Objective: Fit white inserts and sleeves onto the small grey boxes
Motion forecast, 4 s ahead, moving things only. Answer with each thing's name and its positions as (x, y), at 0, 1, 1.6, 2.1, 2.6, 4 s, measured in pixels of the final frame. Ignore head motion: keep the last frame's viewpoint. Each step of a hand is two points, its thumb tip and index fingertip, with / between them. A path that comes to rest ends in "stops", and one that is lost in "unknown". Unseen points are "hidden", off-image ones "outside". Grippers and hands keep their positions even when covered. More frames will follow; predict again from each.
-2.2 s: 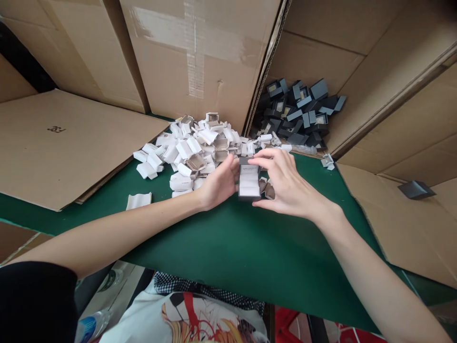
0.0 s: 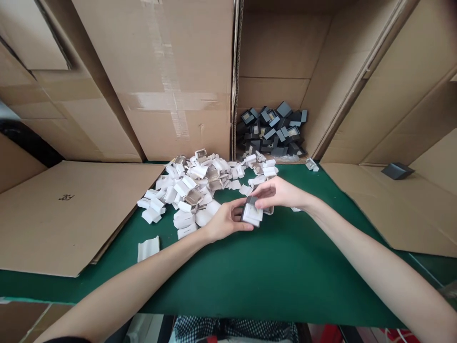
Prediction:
small grey hinged box: (253, 212) (258, 218) (254, 225) (259, 228) (260, 224) (260, 221)
small white lid insert: hidden (265, 240) (265, 202) (259, 211) (260, 210) (256, 208)
left hand: (257, 230)/(257, 202) (261, 205)/(264, 195) (256, 211)/(259, 207) (255, 219)/(261, 202) (255, 216)/(257, 203) (253, 214)/(254, 201)
right hand: (257, 206)/(250, 201) (264, 243)/(268, 236) (269, 202)/(267, 197) (262, 210)/(261, 208) (264, 210)/(261, 200) (259, 204)/(261, 207)

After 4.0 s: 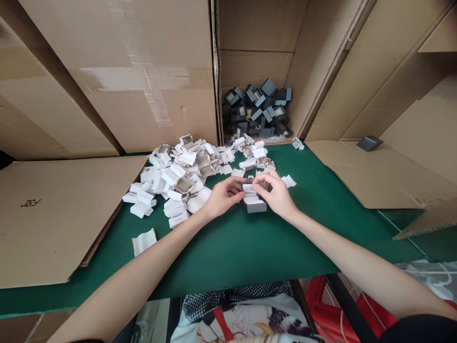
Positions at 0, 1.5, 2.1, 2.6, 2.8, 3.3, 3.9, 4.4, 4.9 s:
small grey hinged box: (255, 199) (250, 203) (326, 152) (367, 160) stops
small white lid insert: (249, 189) (249, 189) (336, 145) hidden hidden hidden hidden hidden hidden
white folded sleeve with brown interior: hidden hidden (256, 185) (256, 185) (256, 185) (256, 185) (258, 186) (255, 193) (254, 212)
left hand: (247, 195)/(246, 183) (247, 197)/(246, 184) (247, 192)/(244, 180) (244, 192)/(243, 179) (244, 193)/(244, 179) (244, 194)/(249, 193) (240, 199)/(250, 199) (210, 180)/(214, 163) (221, 187)/(219, 187)
right hand: (252, 185)/(254, 187) (250, 195)/(250, 183) (335, 153)/(345, 143) (377, 164)/(397, 151) (379, 159)/(387, 146) (279, 167)/(272, 170) (259, 192)/(251, 182) (257, 201)/(248, 189) (265, 182)/(260, 182)

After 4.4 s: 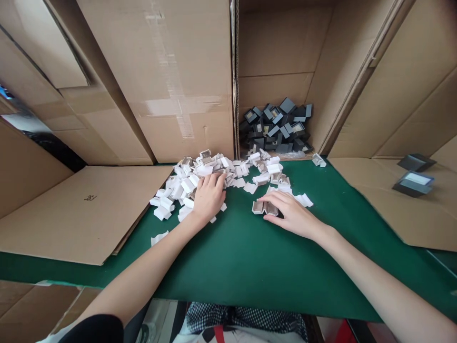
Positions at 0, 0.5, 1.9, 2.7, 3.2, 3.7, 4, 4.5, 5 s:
white folded sleeve with brown interior: (265, 208) (263, 228) (246, 204) (242, 200) (251, 197) (250, 190) (262, 196) (300, 169) (309, 161)
small grey hinged box: hidden hidden (294, 135) (285, 158) (267, 205) (263, 209) (263, 209) (263, 209) (271, 205)
left hand: (223, 190)/(228, 175) (232, 199)/(230, 198) (255, 218)/(268, 214) (255, 213)/(264, 205) (246, 202)/(253, 200) (247, 185)/(243, 183) (259, 198)/(251, 194) (252, 204)/(261, 195) (258, 211)/(263, 211)
right hand: (266, 216)/(258, 203) (276, 198)/(271, 197) (292, 142)/(295, 137) (294, 165)/(297, 168) (267, 210)/(268, 208) (277, 201)/(274, 199) (271, 211)/(272, 213) (309, 177)/(313, 176) (299, 201)/(301, 200)

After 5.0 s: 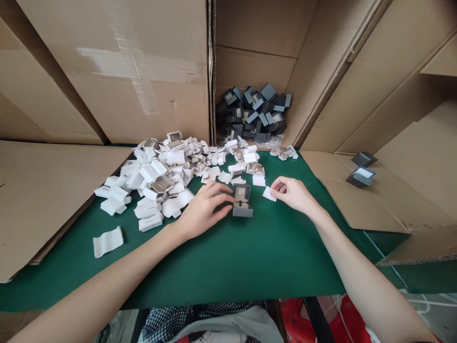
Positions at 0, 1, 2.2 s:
small grey hinged box: (243, 201) (251, 209) (251, 210)
white ridged insert: (270, 193) (244, 207) (251, 214)
left hand: (230, 206)/(236, 205) (244, 213)/(244, 210) (246, 224)/(249, 192)
right hand: (271, 193)/(273, 193) (247, 203)/(249, 203) (262, 210)/(258, 210)

